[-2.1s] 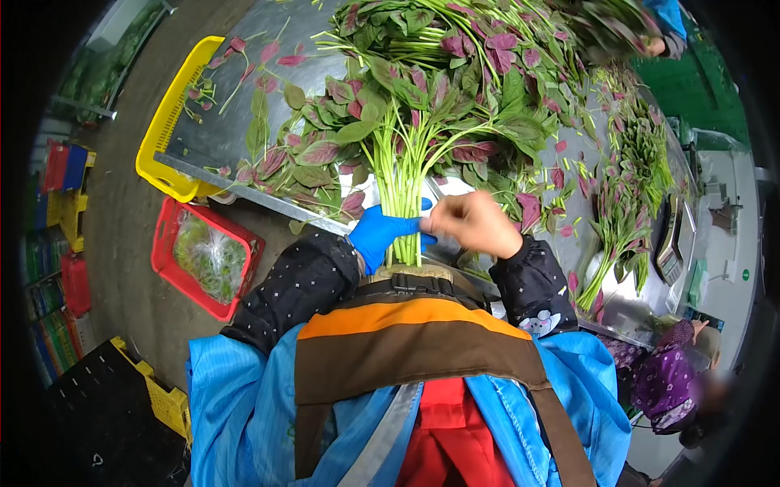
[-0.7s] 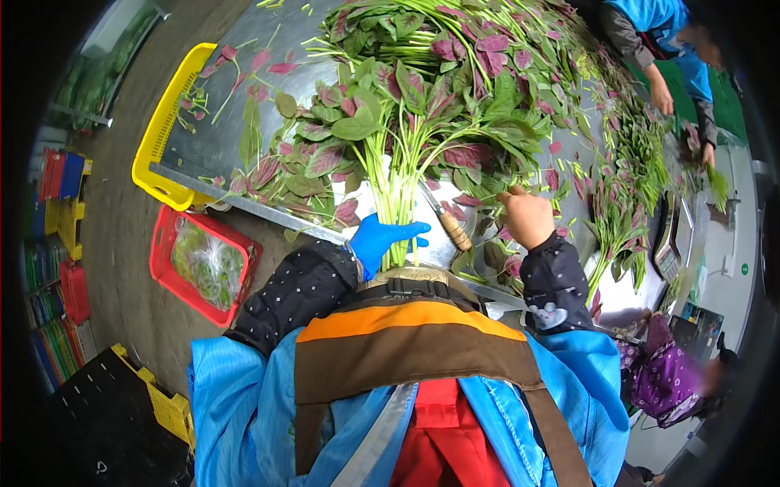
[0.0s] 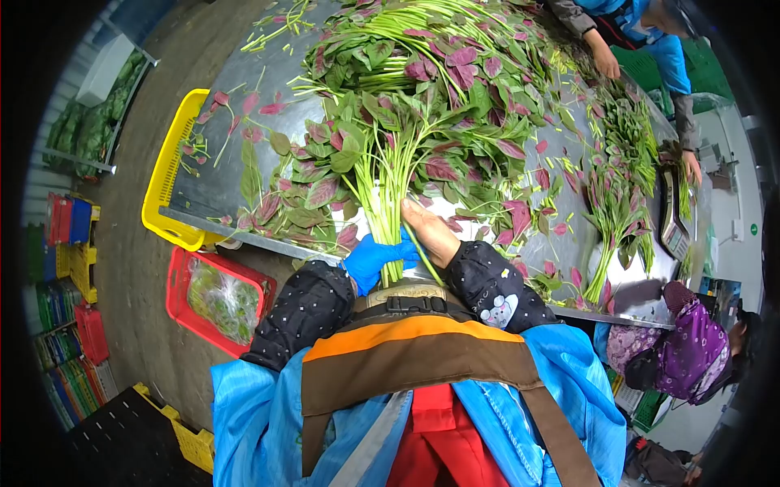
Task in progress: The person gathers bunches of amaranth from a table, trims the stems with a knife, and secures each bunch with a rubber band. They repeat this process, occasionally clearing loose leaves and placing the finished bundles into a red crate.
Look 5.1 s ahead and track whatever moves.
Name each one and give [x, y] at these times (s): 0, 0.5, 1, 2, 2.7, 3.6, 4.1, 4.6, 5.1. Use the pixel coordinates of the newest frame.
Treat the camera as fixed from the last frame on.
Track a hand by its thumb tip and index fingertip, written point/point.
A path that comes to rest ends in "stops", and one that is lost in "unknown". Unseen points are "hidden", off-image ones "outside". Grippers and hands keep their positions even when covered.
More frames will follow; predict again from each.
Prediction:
amaranth bunch: [388, 177] [384, 159] [388, 183] [397, 178] [689, 234] [615, 244] [615, 244] hidden hidden
amaranth bunch: hidden hidden hidden hidden hidden hidden hidden [396, 4] [417, 13]
wooden-handled knife: [443, 232] [443, 232] [443, 232] [443, 232] [443, 232] [433, 223] [456, 247] [477, 256] [477, 256]
loose amaranth leaves: [283, 205] [283, 205] [283, 205] [283, 205] [283, 205] [283, 205] [198, 114] [188, 121] [188, 121]
left hand: [409, 247]/[414, 235] [404, 250]/[409, 237] [410, 265]/[413, 251] [414, 266]/[414, 250] [478, 271]/[480, 269] [403, 268]/[412, 259] [220, 137]/[211, 127] [277, 128]/[268, 106] unknown
right hand: [403, 200]/[382, 202] [405, 201]/[389, 203] [397, 128]/[396, 120] [414, 226]/[406, 211] [660, 245]/[656, 252] [455, 249]/[459, 230] [481, 266]/[482, 250] [444, 72]/[456, 41] [418, 41]/[433, 10]

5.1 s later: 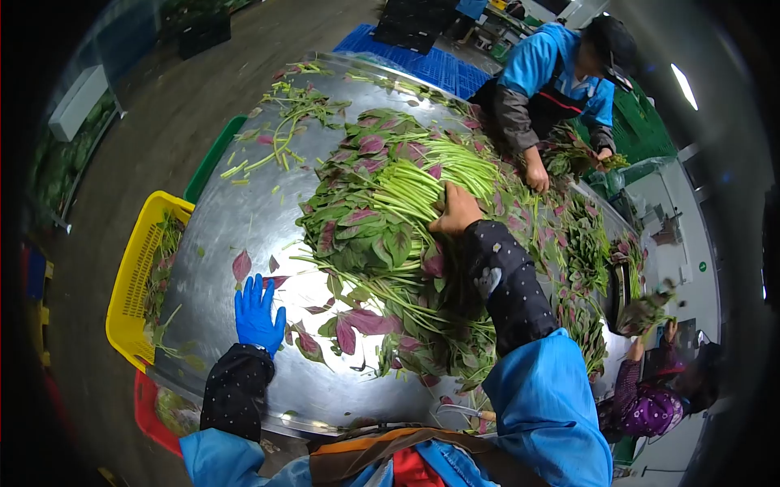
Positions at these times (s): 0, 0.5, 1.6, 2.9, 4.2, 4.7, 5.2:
amaranth bunch: [439, 195] [445, 205] [490, 213] [329, 406] [331, 408] [337, 389] [365, 411]
right hand: [433, 225]/[449, 183] [455, 215]/[463, 183] [503, 233]/[511, 193] [387, 431]/[389, 415] [422, 398]/[405, 401] [393, 408]/[388, 391] [408, 456]/[395, 430]

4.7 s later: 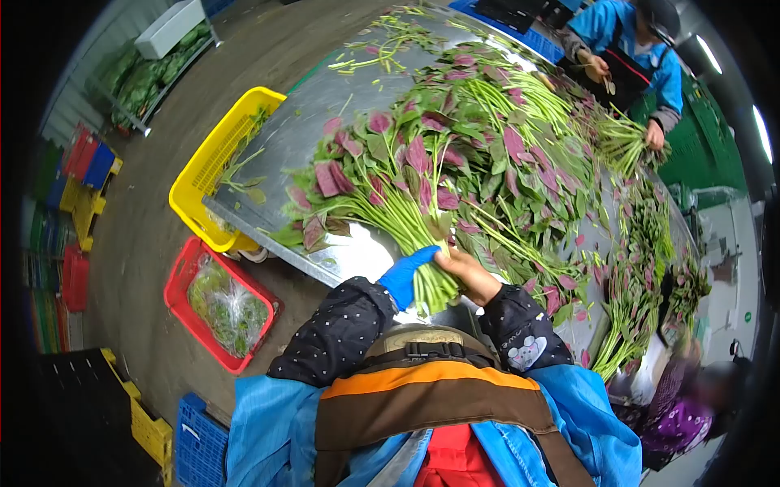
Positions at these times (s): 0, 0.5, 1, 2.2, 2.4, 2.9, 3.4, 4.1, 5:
amaranth bunch: [392, 213] [408, 239] [409, 235] [410, 244] [409, 246] [401, 240] [408, 241] [419, 227] [407, 223]
wooden-handled knife: [513, 329] [513, 329] [513, 329] [513, 329] [513, 329] [513, 329] hidden hidden [529, 336]
few amaranth stalks: [512, 241] [512, 241] [512, 241] [560, 267] [579, 204] [416, 222] hidden hidden hidden
left hand: [429, 250]/[444, 254] [443, 300]/[446, 283] [438, 269]/[451, 266] [440, 270]/[449, 261] [442, 273]/[453, 258] [438, 266]/[454, 264] [445, 267]/[456, 265] [447, 299]/[483, 276] [467, 252]/[476, 235]
right hand: [441, 254]/[438, 249] [438, 321]/[434, 288] [442, 301]/[437, 290] [560, 260]/[559, 259] [557, 228]/[556, 230] [455, 254]/[464, 252] [454, 285]/[460, 257] [471, 316]/[460, 289] [527, 340]/[537, 329]

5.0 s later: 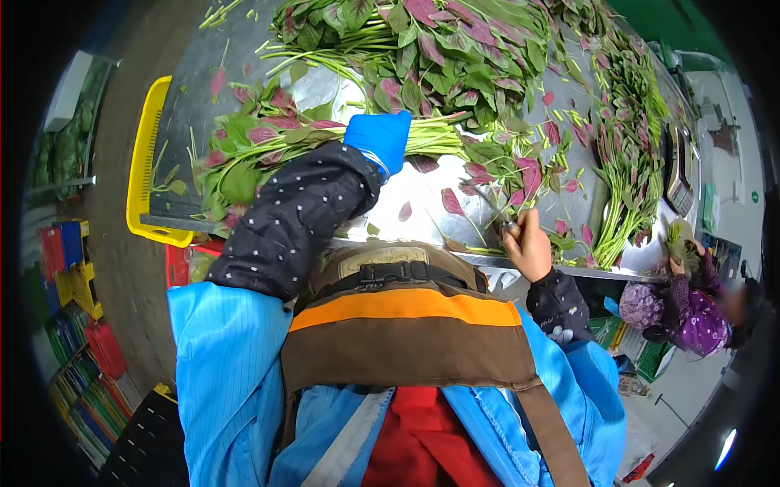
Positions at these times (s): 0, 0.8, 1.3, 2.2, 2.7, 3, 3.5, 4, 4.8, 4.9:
amaranth bunch: [311, 144] [316, 164] [371, 176] [353, 14] [397, 65] [462, 142] [450, 168] [490, 188] [475, 207] [494, 243]
wooden-handled knife: [506, 228] [445, 190] [484, 112] [516, 169] stops
left hand: [394, 148]/[401, 124] [397, 154]/[405, 141] [429, 154]/[432, 133] outside [481, 88]/outside [194, 78]/[207, 31] [310, 138]/[318, 122] [299, 121]/[306, 107] [350, 114]/outside [423, 237]/[436, 111]
right hand: [503, 233]/[513, 219] [443, 200]/[454, 193] [469, 142]/[485, 126] [474, 135]/[567, 5] [376, 160]/[399, 80] [464, 161]/[461, 141] [465, 183]/[462, 166] [526, 242]/[477, 224] [506, 252]/[454, 230] [503, 255]/[460, 246]

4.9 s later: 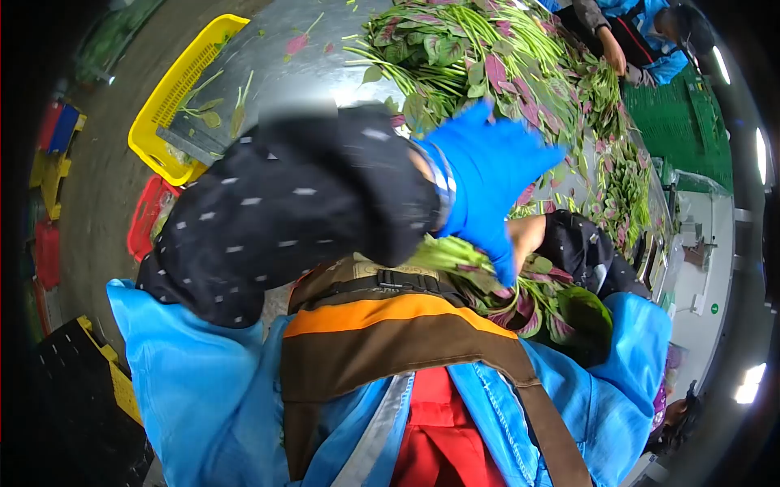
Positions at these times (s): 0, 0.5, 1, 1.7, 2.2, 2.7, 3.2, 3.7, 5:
amaranth bunch: [500, 274] [439, 186] [350, 144] [371, 159] [364, 161] [343, 150] [362, 87] [332, 103] [382, 142]
small amaranth bunch: hidden hidden hidden hidden hidden [404, 168] [463, 109] [618, 138] hidden
left hand: [490, 236]/[531, 158] [404, 273]/[420, 240] [368, 240]/[387, 203] [383, 219]/[392, 196] [371, 223]/[378, 198] [368, 223]/[375, 206] [377, 191]/[381, 182] [352, 150]/[363, 143] [408, 219]/[409, 200]
right hand: [506, 285]/[469, 270] [472, 198]/[442, 169] [419, 224]/[402, 208] [400, 198]/[385, 200] [383, 205]/[376, 197] [395, 208]/[386, 200] [457, 175]/[452, 174] [597, 214]/[590, 216] [462, 211]/[460, 218]

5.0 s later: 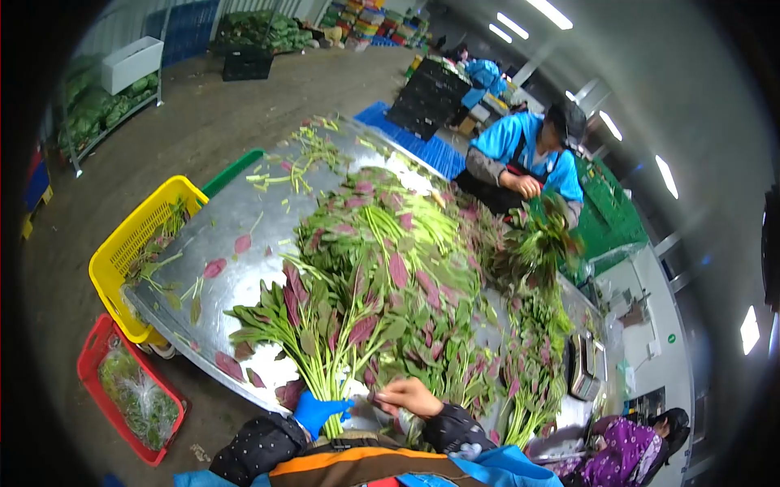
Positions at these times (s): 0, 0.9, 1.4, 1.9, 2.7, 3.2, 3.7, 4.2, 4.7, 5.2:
amaranth bunch: [319, 347] [345, 394] [368, 380] [400, 376] [396, 392] [399, 396] [398, 395] stops
left hand: [348, 404]/[346, 389] [289, 402]/[303, 394] [283, 298]/[300, 265] [298, 336]/[301, 316] [328, 337]/[314, 337] [354, 367]/[345, 365] [324, 339]/[326, 341] [339, 362]/[337, 362] [338, 391]/[341, 385] [347, 394]/[337, 381]
right hand: [388, 392]/[388, 397] [387, 420]/[340, 400] [381, 411]/[360, 388] [407, 396]/[393, 384] [410, 422]/[395, 404] [416, 428]/[397, 403] [415, 428]/[395, 403] [416, 432]/[395, 406] [414, 432]/[390, 402] [414, 433]/[389, 403]

